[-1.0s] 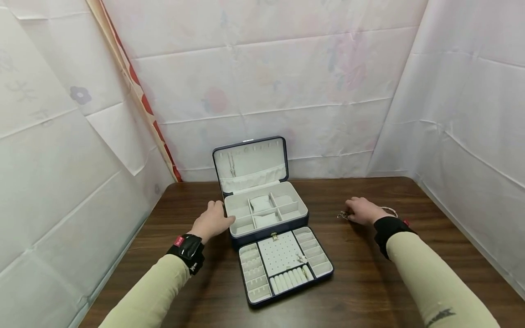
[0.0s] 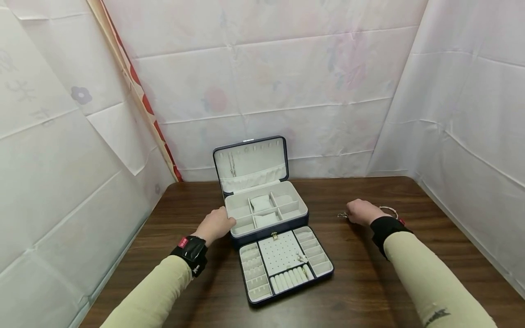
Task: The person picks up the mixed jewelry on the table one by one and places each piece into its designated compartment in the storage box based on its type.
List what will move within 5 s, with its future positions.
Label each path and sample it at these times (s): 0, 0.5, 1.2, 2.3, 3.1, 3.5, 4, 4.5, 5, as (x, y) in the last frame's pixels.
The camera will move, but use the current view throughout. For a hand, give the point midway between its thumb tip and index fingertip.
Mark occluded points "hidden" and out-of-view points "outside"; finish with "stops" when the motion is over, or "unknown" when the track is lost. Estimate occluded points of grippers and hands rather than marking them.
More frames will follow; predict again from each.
thin silver necklace: (344, 215) (344, 216) (338, 203) (299, 201) (288, 207) (287, 206) (283, 208) (279, 209) (275, 212)
left hand: (221, 221) (222, 225) (222, 223) (274, 195) (280, 213) (276, 217) (267, 202) (266, 191) (269, 193)
right hand: (344, 217) (346, 217) (337, 199) (295, 191) (284, 198) (285, 198) (287, 203) (277, 208) (268, 199)

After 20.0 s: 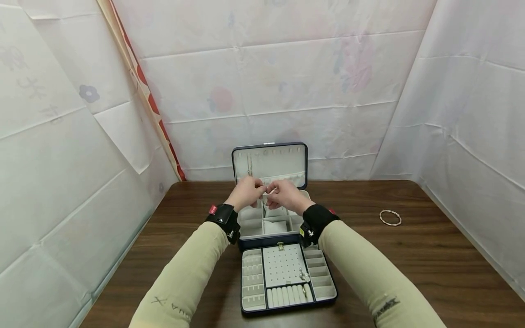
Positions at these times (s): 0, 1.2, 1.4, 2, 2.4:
thin silver necklace: (265, 190) (265, 183) (265, 183) (269, 187) (269, 179)
left hand: (258, 192) (262, 187) (262, 187) (256, 182) (252, 182)
right hand: (260, 196) (257, 199) (260, 200) (264, 191) (266, 183)

